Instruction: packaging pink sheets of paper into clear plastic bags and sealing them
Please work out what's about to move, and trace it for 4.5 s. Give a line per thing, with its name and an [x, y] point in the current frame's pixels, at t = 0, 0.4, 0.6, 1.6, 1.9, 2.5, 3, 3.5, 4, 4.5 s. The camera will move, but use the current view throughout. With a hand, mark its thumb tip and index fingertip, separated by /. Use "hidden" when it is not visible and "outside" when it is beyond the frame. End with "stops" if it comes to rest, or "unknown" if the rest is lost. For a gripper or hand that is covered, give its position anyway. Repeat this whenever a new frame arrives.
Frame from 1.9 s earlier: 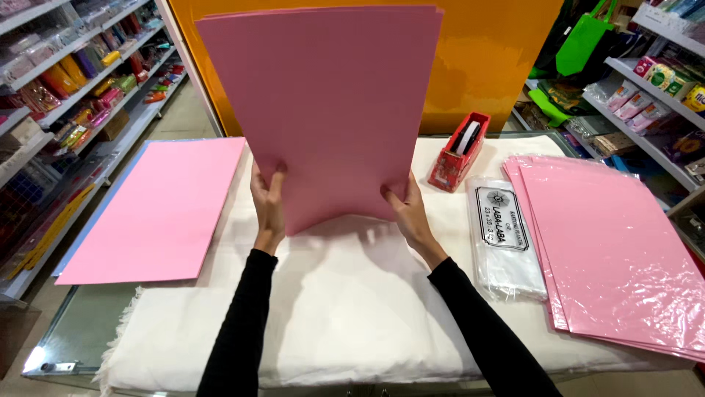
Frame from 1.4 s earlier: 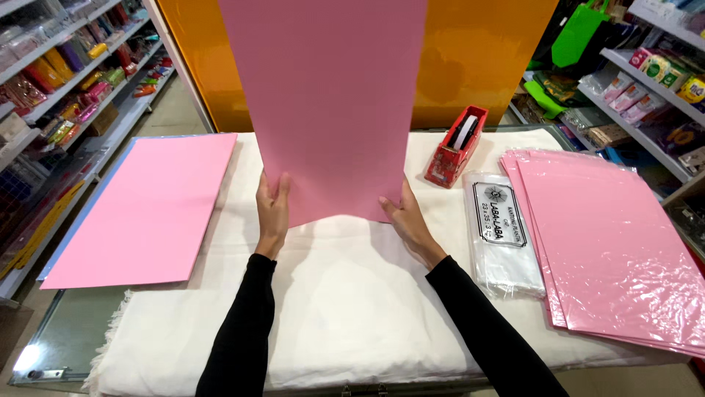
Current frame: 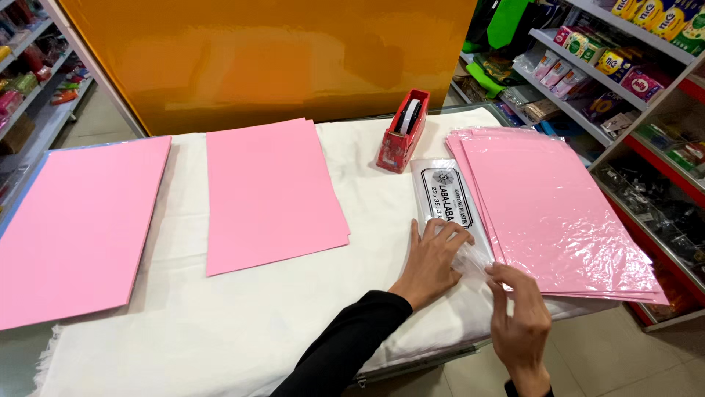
clear plastic bag: [474, 262] [496, 317] [530, 266] [317, 205] [319, 216] [314, 217] [288, 213] [298, 229] [353, 200] [293, 221]
clear plastic bag: hidden hidden hidden hidden hidden hidden [367, 215] [367, 190] [376, 168] [349, 157]
red tape dispenser: [402, 131] [402, 131] [402, 131] [402, 131] [402, 131] [402, 131] [402, 131] [400, 130] [399, 130] [349, 111]
left hand: [452, 268]/[469, 242] [429, 256]/[462, 238] [441, 265]/[460, 243] [288, 196]/[309, 211] [327, 213]/[325, 209] [291, 194]/[298, 193] [261, 200]/[265, 210] [381, 250]/[380, 226] [424, 202]/[417, 187] [290, 162]/[310, 170]
right hand: [495, 281]/[493, 273] [586, 318]/[593, 324] [661, 227]/[632, 213] [349, 176]/[349, 179] [330, 198]/[323, 189] [316, 199]/[327, 192] [398, 203]/[394, 199] [393, 149]/[407, 139] [404, 146]/[411, 133] [327, 204]/[319, 140]

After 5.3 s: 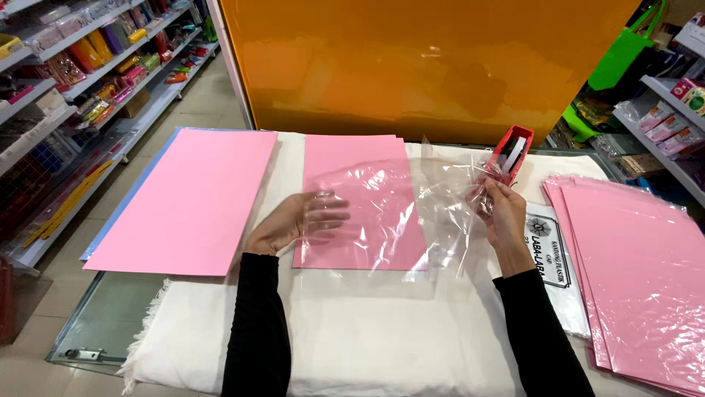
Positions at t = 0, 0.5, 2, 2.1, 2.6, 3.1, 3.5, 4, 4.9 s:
clear plastic bag: [363, 221] [331, 193] [377, 184] [382, 211] [367, 220] [396, 181] [369, 181] [474, 268] [342, 229]
clear plastic bag: [454, 204] [467, 183] [497, 189] stops
left hand: [318, 183]/[337, 195] [233, 168]/[242, 174] [352, 181]/[351, 189] [339, 185]/[338, 191] [397, 226]/[397, 193] [344, 201]/[364, 183] [375, 215]/[401, 194] [484, 365]/[522, 356] [238, 197]/[239, 205]
right hand: [488, 178]/[484, 177] [452, 209]/[451, 196] [445, 191]/[446, 182] [433, 204]/[434, 188] [401, 218]/[403, 196] [465, 199]/[454, 179] [391, 205]/[384, 194] [456, 186]/[477, 156] [445, 197]/[431, 191]

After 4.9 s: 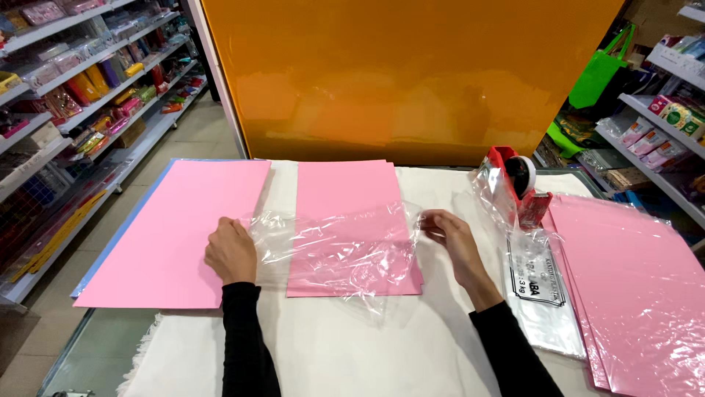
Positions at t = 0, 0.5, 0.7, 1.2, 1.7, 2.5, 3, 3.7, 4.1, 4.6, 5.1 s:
thin stack of pink paper sheets: [350, 224] [373, 236] [378, 235] [571, 98] [402, 150] [352, 142] [424, 141] [424, 138] [415, 140] [430, 310] [431, 243]
clear plastic bag: [336, 254] [377, 275] [378, 286] [376, 330] [376, 330] [376, 330] [389, 331] [370, 234] [352, 228] [346, 213] [349, 209]
left hand: [233, 224]/[234, 232] [320, 240]/[309, 216] [303, 240]/[310, 213] [340, 212]/[356, 218] [338, 200]/[336, 185] [340, 218]/[335, 206] [349, 262]/[353, 246] [396, 259]/[399, 257] [348, 266]/[325, 243] [283, 222]/[296, 216] [295, 247]/[311, 231]
right hand: [436, 218]/[423, 213] [409, 218]/[419, 214] [430, 234]/[428, 225] [560, 190]/[611, 175] [432, 212]/[431, 204] [414, 219]/[423, 198] [450, 203]/[459, 193] [459, 208]/[460, 200] [460, 205]/[462, 193] [513, 322]/[504, 315] [497, 280]/[499, 265]

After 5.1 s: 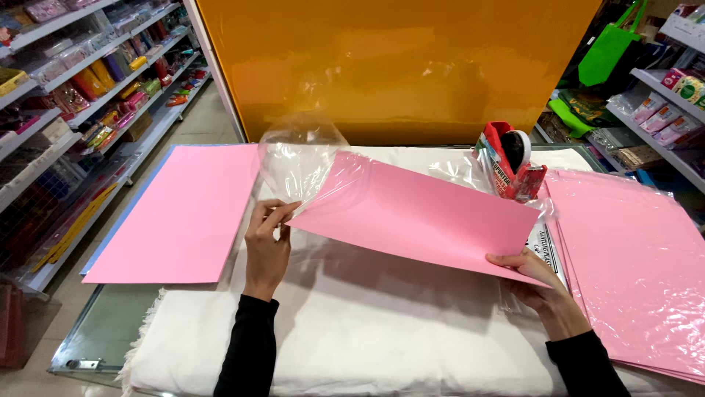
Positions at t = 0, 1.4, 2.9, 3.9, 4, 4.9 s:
thin stack of pink paper sheets: [421, 218] [387, 249] [355, 181] [338, 177] [322, 195] [370, 260]
clear plastic bag: [308, 165] [250, 214] [313, 130] [296, 125] [295, 132] [370, 198]
left hand: [285, 223]/[299, 207] [338, 167]/[333, 168] [307, 198]/[302, 200] [283, 174]/[274, 173] [272, 186]/[267, 183] [322, 197]/[322, 186]
right hand: [488, 254]/[491, 240] [476, 260]/[477, 238] [415, 216]/[421, 203] [397, 225]/[403, 211] [437, 197]/[407, 193] [433, 204]/[432, 202]

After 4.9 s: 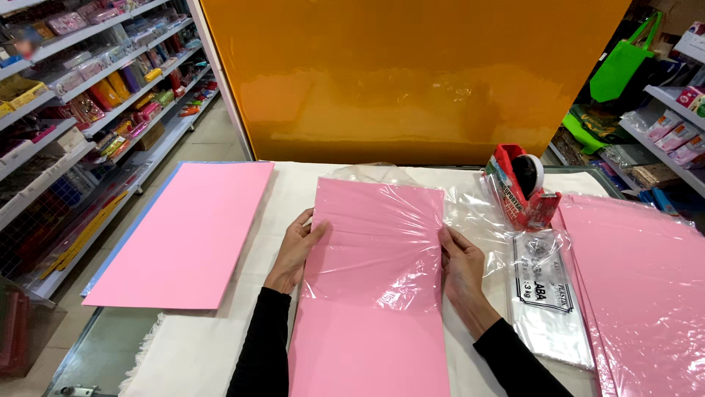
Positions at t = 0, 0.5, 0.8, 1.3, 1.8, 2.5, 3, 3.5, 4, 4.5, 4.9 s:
thin stack of pink paper sheets: [374, 287] [374, 299] [376, 301] [373, 304] [382, 299] [381, 303] [373, 292] [382, 279] [335, 211] [372, 194] [348, 218]
clear plastic bag: [374, 237] [381, 249] [381, 256] [378, 258] [387, 257] [387, 264] [375, 245] [392, 232] [303, 181] [358, 185] [337, 212]
left hand: [326, 221]/[327, 209] [324, 243]/[327, 240] [324, 227]/[329, 223] [333, 225]/[339, 224] [333, 223]/[334, 228] [325, 223]/[320, 234] [297, 205]/[308, 207] [342, 236]/[342, 239] [278, 213]/[283, 212] [362, 248]/[352, 237] [361, 205]/[359, 186]
right hand: [441, 230]/[440, 227] [448, 231]/[437, 233] [430, 241]/[428, 239] [430, 225]/[423, 244] [436, 225]/[438, 226] [444, 228]/[440, 235] [430, 235]/[427, 224] [453, 224]/[449, 216] [414, 245]/[413, 230] [437, 235]/[444, 225] [430, 235]/[432, 218]

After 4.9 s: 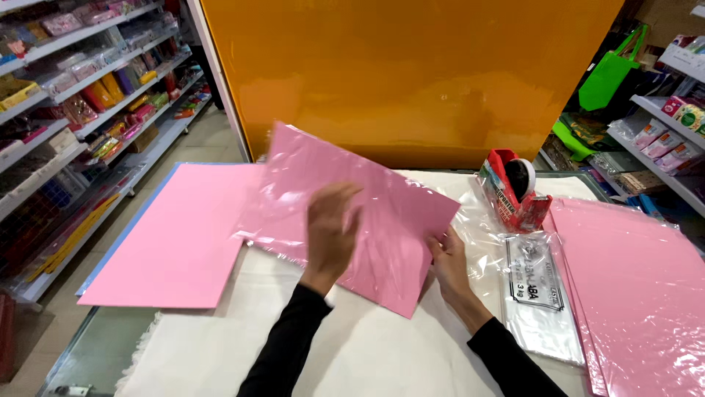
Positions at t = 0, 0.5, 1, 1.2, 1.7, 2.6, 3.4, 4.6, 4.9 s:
thin stack of pink paper sheets: [347, 218] [313, 263] [296, 295] [294, 306] [315, 313] [359, 232] [371, 210] [340, 226] [351, 235]
clear plastic bag: [336, 213] [304, 261] [294, 295] [292, 306] [313, 314] [359, 232] [371, 210] [340, 226] [351, 235]
left hand: [362, 205]/[359, 186] [431, 214]/[427, 210] [334, 158]/[337, 169] [321, 170]/[323, 176] [321, 196]/[313, 213] [334, 182]/[338, 185] [286, 157]/[292, 154] [249, 199]/[260, 195] [244, 192]/[250, 183]
right hand: [427, 236]/[429, 219] [408, 242]/[401, 225] [395, 250]/[390, 233] [397, 250]/[402, 222] [426, 233]/[420, 226] [466, 206]/[466, 198] [476, 159]/[471, 159] [420, 267]/[407, 246] [468, 198]/[453, 189]

